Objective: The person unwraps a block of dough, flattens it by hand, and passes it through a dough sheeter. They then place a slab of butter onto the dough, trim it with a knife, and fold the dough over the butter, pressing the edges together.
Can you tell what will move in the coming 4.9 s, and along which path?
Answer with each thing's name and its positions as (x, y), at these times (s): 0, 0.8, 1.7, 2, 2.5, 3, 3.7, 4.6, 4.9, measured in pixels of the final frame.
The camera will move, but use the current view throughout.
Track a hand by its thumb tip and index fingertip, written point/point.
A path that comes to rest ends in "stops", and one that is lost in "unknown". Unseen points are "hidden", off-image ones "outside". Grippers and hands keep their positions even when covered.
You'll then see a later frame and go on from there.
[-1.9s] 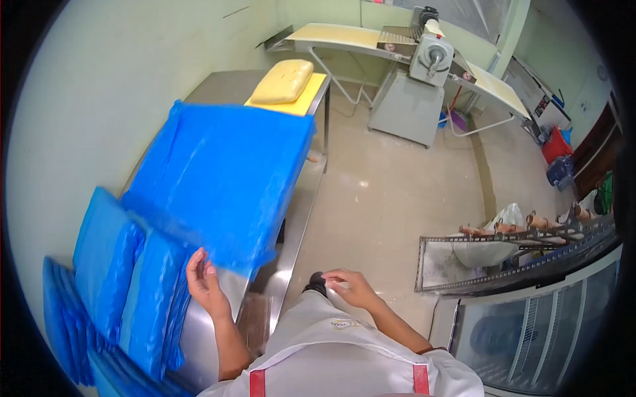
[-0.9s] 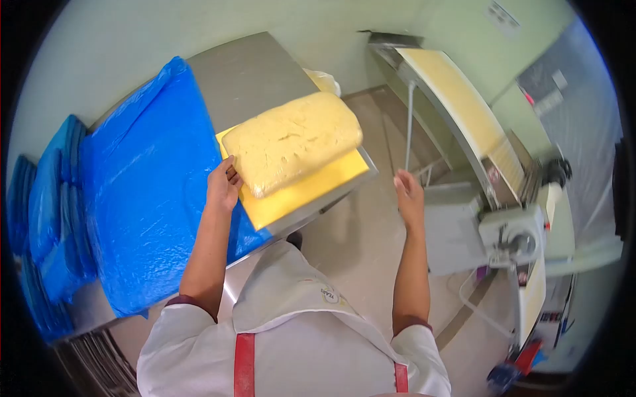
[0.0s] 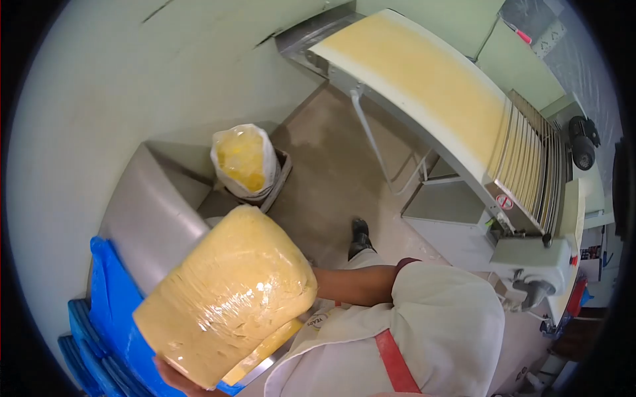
pale yellow dough block: (229, 296) (436, 98) (438, 98) (438, 98) (443, 107) (442, 110) (448, 105) (438, 101) (438, 101)
clear plastic wrap: (229, 296) (438, 97) (445, 100) (438, 97) (452, 107) (458, 108) (465, 103) stops
left hand: (166, 348)/(174, 325) (397, 63)/(401, 70) (394, 75)/(394, 79) (384, 63)/(384, 66) (472, 83)/(470, 84) (482, 106)/(480, 110) (489, 101)/(484, 100) (494, 91)/(487, 91) (481, 89)/(472, 88)
right hand: (259, 237)/(238, 254) (481, 124)/(472, 123) (467, 138)/(465, 139) (478, 135)/(476, 136) (486, 109)/(482, 105) (490, 114)/(488, 115) (493, 99)/(492, 101) (490, 102)/(490, 104) (484, 107)/(485, 112)

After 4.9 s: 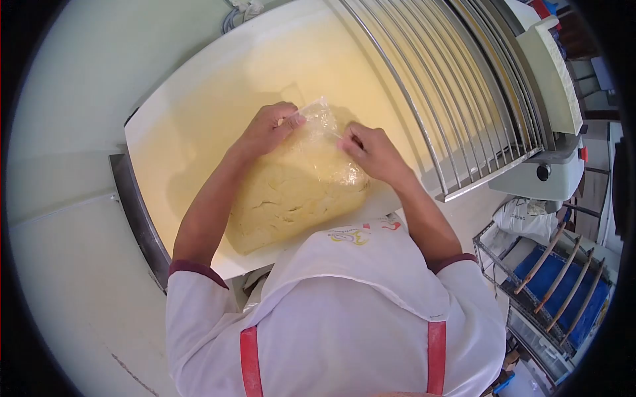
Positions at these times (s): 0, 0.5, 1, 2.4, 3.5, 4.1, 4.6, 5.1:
pale yellow dough block: (298, 189) (298, 189) (298, 189) (298, 189) (298, 189) (280, 174) (253, 169) (253, 169)
clear plastic wrap: (313, 154) (293, 186) (192, 256) (245, 225) (189, 258) (240, 282) (212, 196) (216, 335)
left hand: (305, 118)/(294, 124) (287, 135)/(277, 148) (142, 266)/(151, 265) (219, 264)/(227, 265) (180, 230)/(194, 244) unknown
right hand: (343, 141)/(351, 144) (305, 236)/(312, 235) (222, 316)/(205, 304) (561, 84)/(555, 77) (394, 196)/(391, 172) (296, 154)/(261, 140) (345, 100)/(348, 84) (220, 279)/(216, 273)

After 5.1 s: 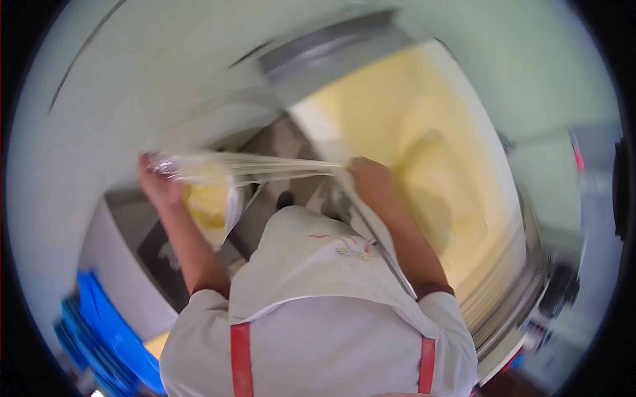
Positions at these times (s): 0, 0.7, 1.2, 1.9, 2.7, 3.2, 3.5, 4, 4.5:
clear plastic wrap: (253, 167) (201, 208) (219, 195) hidden hidden hidden hidden hidden hidden
crumpled clear plastic sheet: hidden hidden (182, 196) (195, 191) (119, 225) (90, 244) (90, 244) hidden hidden
left hand: (142, 153)/(148, 158) (207, 215)/(198, 205) (229, 197)/(225, 193) (197, 200)/(194, 200) (104, 244)/(105, 239) (182, 165)/(173, 152) (402, 180)/(401, 161) (436, 176)/(426, 155) (444, 158)/(436, 149)
right hand: (349, 173)/(350, 165) (274, 184)/(271, 173) (307, 207)/(307, 198) (284, 212)/(290, 209) (282, 207)/(282, 199) (329, 218)/(324, 202) (470, 276)/(478, 270) (482, 235)/(485, 229) (479, 232)/(485, 235)

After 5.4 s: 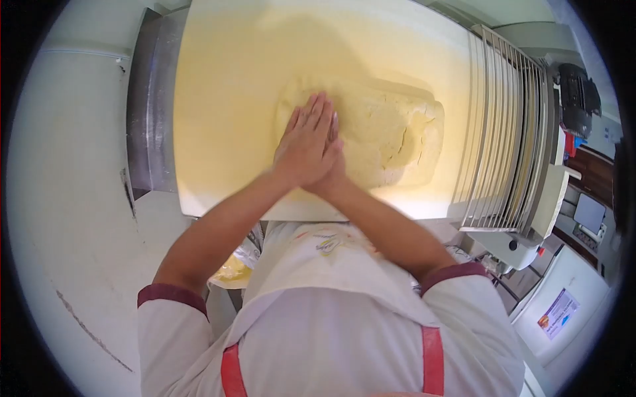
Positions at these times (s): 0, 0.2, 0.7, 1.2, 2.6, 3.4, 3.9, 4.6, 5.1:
pale yellow dough block: (360, 134) (359, 136) (368, 133) (372, 139) (377, 140) (384, 142) (384, 141) (375, 144) (370, 143)
left hand: (335, 140)/(326, 100) (334, 139)/(328, 98) (388, 91)/(380, 58) (384, 149)/(379, 109) (463, 132)/(464, 103) (418, 136)/(422, 104) (424, 126)/(424, 94) (330, 150)/(318, 119) (361, 151)/(361, 119)
right hand: (288, 152)/(296, 111) (282, 151)/(294, 110) (339, 113)/(348, 70) (333, 162)/(349, 120) (423, 123)/(434, 95) (461, 138)/(477, 122) (465, 134)/(465, 126) (444, 174)/(448, 167) (437, 150)/(450, 131)

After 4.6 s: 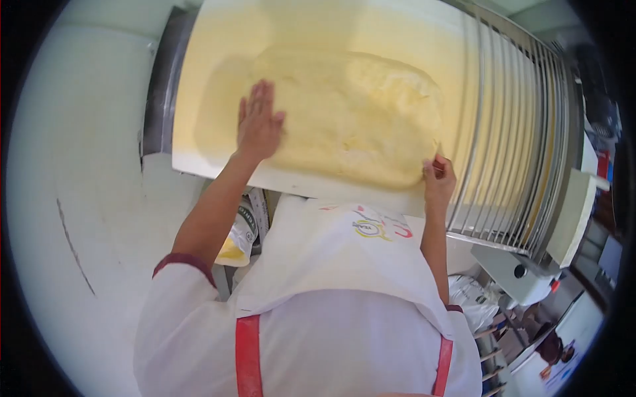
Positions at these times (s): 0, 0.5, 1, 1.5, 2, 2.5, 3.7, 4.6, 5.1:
pale yellow dough block: (343, 119) (325, 115) (356, 121) (388, 130) (577, 259) stops
left hand: (279, 113)/(267, 84) (306, 114)/(304, 82) (313, 86)/(305, 58) (442, 120)/(433, 93) (428, 281)/(423, 274) (506, 294)/(499, 291) (506, 302)/(504, 295) stops
right hand: (426, 160)/(433, 154) (407, 124)/(420, 100) (546, 242)/(561, 233) (563, 262)/(560, 253) (559, 252)/(553, 244) (559, 259)/(557, 251) (539, 303)/(545, 303) (517, 300)/(512, 291) (506, 291)/(500, 279)

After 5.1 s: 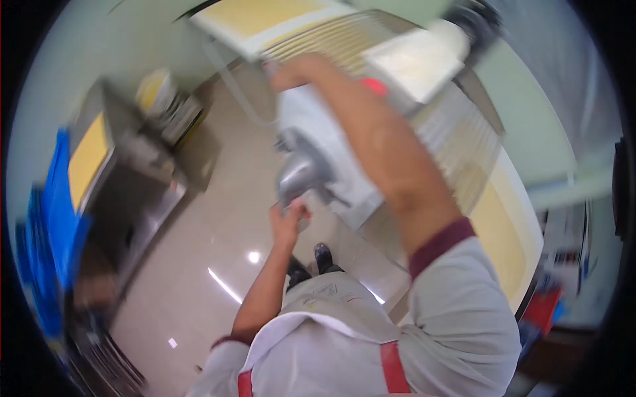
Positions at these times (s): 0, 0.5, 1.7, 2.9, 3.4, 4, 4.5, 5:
pale yellow dough block: (487, 223) (487, 223) (487, 223) (309, 68) (281, 41) (277, 50) (257, 45) (262, 50)
gray dough sheeter adjustment lever: (295, 182) (284, 180) (267, 152) hidden hidden hidden hidden hidden
left hand: (297, 198)/(302, 208) (299, 195)/(293, 196) (184, 115)/(186, 110) (262, 10)/(265, 5) (235, 5)/(231, 5) outside/(220, 3) (211, 1)/(209, 5) outside
right hand: (276, 89)/(279, 89) (282, 83)/(293, 81) outside (369, 90)/(393, 102) (358, 83)/(388, 91) outside outside outside

